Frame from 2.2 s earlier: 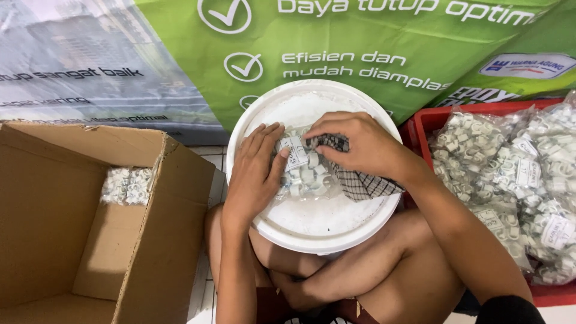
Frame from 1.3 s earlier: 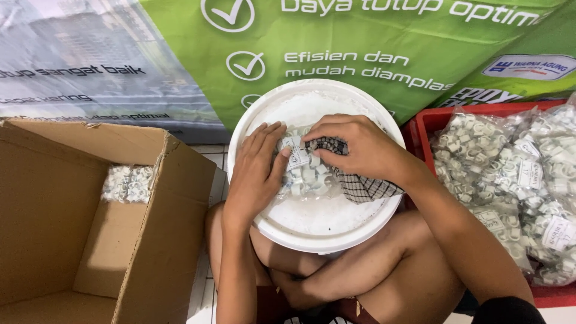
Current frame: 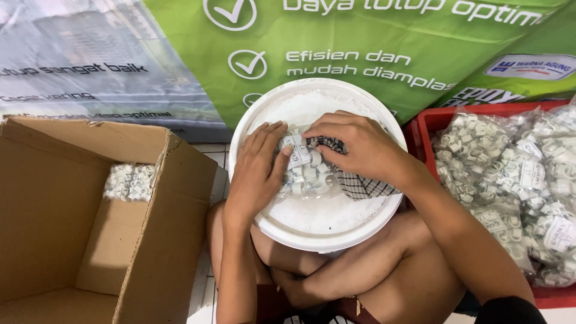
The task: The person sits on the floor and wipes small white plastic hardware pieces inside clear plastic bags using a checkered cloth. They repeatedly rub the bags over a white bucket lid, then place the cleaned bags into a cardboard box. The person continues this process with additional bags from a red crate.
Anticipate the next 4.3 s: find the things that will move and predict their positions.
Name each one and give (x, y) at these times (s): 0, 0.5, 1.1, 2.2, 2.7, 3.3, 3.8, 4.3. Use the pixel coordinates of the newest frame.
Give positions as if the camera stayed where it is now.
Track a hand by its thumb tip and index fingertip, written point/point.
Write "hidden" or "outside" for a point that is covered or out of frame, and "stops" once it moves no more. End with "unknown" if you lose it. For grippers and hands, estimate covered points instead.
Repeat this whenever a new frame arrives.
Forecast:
checkered cloth: (353, 173) (353, 178) (353, 179) (344, 186) (349, 176) (347, 185) (351, 177) (348, 168)
left hand: (289, 147)/(288, 128) (288, 148)/(288, 128) (284, 147)/(288, 127) (281, 144)/(287, 129) (281, 144)/(286, 130) (282, 145)/(287, 129) (286, 148)/(291, 132) (290, 152)/(296, 137)
right hand: (321, 148)/(307, 138) (319, 151)/(304, 143) (319, 154)/(302, 149) (305, 187)/(296, 188) (300, 190)/(295, 196) (312, 164)/(302, 162) (317, 153)/(306, 146) (320, 139)/(309, 124)

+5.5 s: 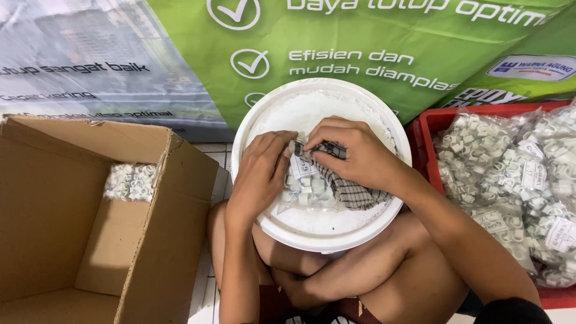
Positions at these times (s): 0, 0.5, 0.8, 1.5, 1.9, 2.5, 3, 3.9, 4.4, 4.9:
left hand: (287, 148)/(298, 136) (289, 147)/(298, 137) (289, 147)/(298, 136) (289, 148)/(297, 137) (289, 148)/(297, 138) (287, 148)/(297, 137) (286, 148)/(297, 137) (275, 155)/(297, 138) (287, 149)/(297, 137) (286, 149)/(296, 137)
right hand: (314, 153)/(306, 151) (322, 165)/(318, 159) (319, 163)/(314, 158) (315, 164)/(306, 161) (310, 181)/(302, 182) (302, 197)/(295, 199) (300, 202)/(294, 207) (314, 170)/(302, 169) (315, 172)/(302, 171) (310, 176)/(299, 171)

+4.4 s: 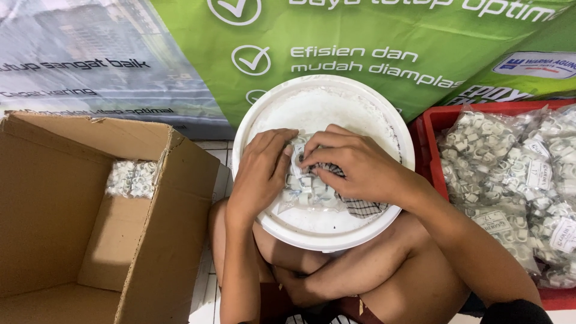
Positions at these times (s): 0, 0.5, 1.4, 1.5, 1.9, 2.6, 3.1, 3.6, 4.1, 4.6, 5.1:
checkered cloth: (347, 186) (348, 190) (352, 188) (356, 189) (363, 190) (367, 187) (365, 173) (365, 171) (359, 167) (356, 169) (353, 173)
right hand: (316, 170)/(303, 169) (311, 174)/(300, 169) (319, 168)/(307, 162) (323, 175)/(311, 170) (334, 173)/(322, 170) (335, 164)/(327, 159) (337, 143)/(330, 136) (337, 141)/(329, 136) (332, 137)/(323, 128) (320, 140)/(311, 133) (318, 148)/(311, 143)

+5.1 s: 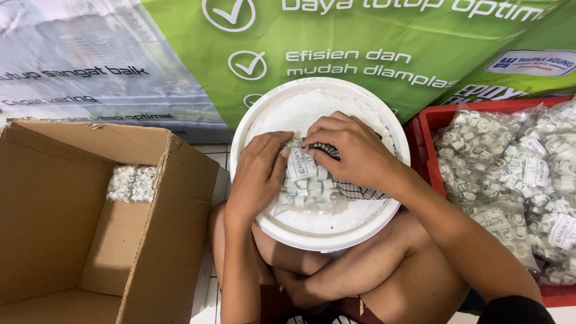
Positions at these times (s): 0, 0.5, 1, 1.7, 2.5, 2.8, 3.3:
left hand: (286, 147)/(294, 135) (287, 146)/(293, 134) (286, 147)/(291, 133) (283, 157)/(282, 139) stops
right hand: (314, 150)/(307, 145) (315, 148)/(306, 143) (317, 151)/(306, 148) (313, 160)/(300, 155) (311, 171)/(300, 169) (310, 173)/(299, 171) (313, 170)/(302, 167)

